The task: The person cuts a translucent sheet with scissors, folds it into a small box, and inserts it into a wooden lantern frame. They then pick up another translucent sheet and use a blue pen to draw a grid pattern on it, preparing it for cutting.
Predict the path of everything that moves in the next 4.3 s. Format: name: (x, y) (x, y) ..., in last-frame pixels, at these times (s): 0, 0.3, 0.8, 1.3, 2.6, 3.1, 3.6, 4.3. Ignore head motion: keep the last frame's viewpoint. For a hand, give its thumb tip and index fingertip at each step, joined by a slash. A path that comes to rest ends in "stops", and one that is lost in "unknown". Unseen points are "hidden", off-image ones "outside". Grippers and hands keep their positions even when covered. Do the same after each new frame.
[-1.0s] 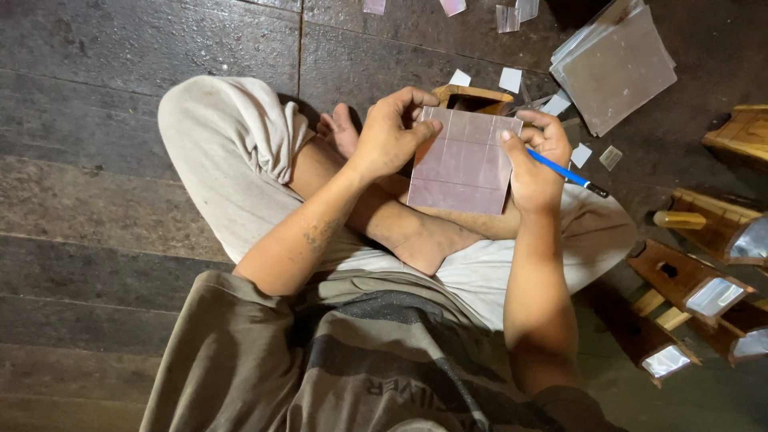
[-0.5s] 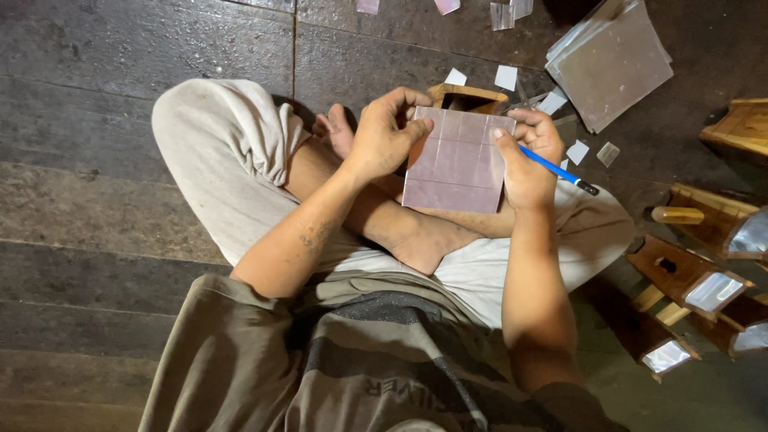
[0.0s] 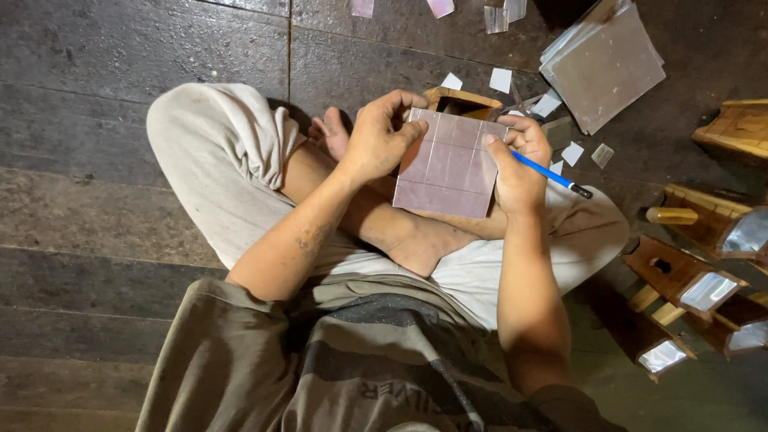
translucent sheet with grid lines: (450, 163) (450, 164) (448, 164) (446, 166) (448, 164) (449, 165) (485, 170) (484, 189)
blue pen: (548, 174) (547, 175) (576, 172) (543, 179) (544, 169) (549, 165) (563, 269) (596, 244)
wooden lantern frame: (463, 104) (463, 104) (463, 104) (463, 104) (463, 104) (463, 104) (463, 104) (445, 122)
left hand: (421, 123)/(424, 104) (421, 124)/(425, 104) (422, 123)/(426, 106) (423, 123)/(425, 107) (422, 122)/(425, 107) (423, 122)/(425, 106) (434, 143)/(432, 125) (433, 131)/(436, 108)
right hand: (493, 137)/(504, 119) (491, 138)/(504, 120) (575, 131)/(559, 110) (490, 139)/(507, 146) (496, 131)/(505, 141) (500, 129)/(513, 135) (514, 218)/(531, 203) (537, 197)/(539, 201)

